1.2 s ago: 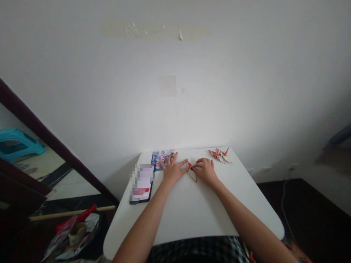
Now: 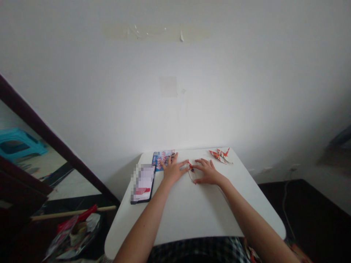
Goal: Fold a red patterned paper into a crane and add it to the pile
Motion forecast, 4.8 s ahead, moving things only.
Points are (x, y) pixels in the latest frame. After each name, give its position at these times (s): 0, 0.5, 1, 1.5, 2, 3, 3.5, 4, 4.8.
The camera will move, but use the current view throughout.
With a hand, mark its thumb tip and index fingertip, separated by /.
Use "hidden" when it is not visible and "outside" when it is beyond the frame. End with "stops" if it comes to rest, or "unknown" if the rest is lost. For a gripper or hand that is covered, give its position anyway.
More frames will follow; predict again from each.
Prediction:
left hand: (190, 168)/(188, 161) (189, 170)/(187, 162) (187, 174)/(188, 170) (187, 174)/(188, 170) (189, 176)/(187, 172) (188, 170)/(188, 171) (188, 168)/(189, 170) stops
right hand: (195, 183)/(190, 167) (193, 183)/(191, 168) (195, 174)/(191, 171) (194, 173)/(191, 173) (195, 170)/(193, 172) (195, 169)/(192, 169) (195, 168)/(193, 168) stops

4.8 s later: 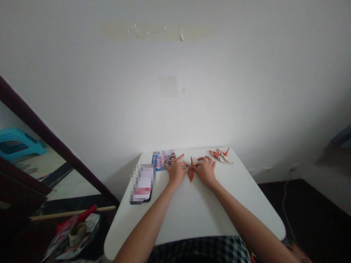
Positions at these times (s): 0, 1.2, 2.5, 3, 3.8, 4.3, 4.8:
red patterned origami paper: (191, 170) (191, 171) (192, 170) (193, 170) (193, 169) (197, 163) (192, 165)
left hand: (189, 167)/(189, 167) (189, 167)/(188, 167) (189, 167)/(188, 166) (189, 169)/(188, 170) (188, 170)/(188, 167) (187, 166)/(185, 159) (186, 166)/(186, 163)
right hand: (193, 167)/(194, 169) (193, 167)/(192, 165) (194, 166)/(194, 165) (195, 167)/(195, 167) (194, 168)/(194, 168) (199, 163)/(199, 165) (195, 167)/(194, 168)

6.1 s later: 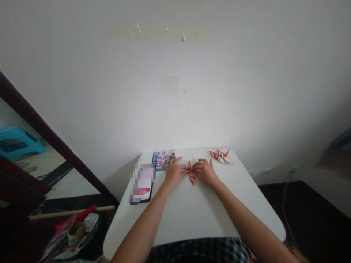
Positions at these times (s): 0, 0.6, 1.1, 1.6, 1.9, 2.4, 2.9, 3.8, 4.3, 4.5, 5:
right hand: (194, 171)/(191, 172) (195, 172)/(192, 172) (194, 171)/(192, 172) (194, 171)/(192, 171) (194, 170)/(192, 171) (192, 169)/(192, 171) (193, 168)/(192, 171) (193, 169)/(193, 164) (192, 168)/(192, 169) (192, 169)/(192, 167) (192, 169)/(193, 165)

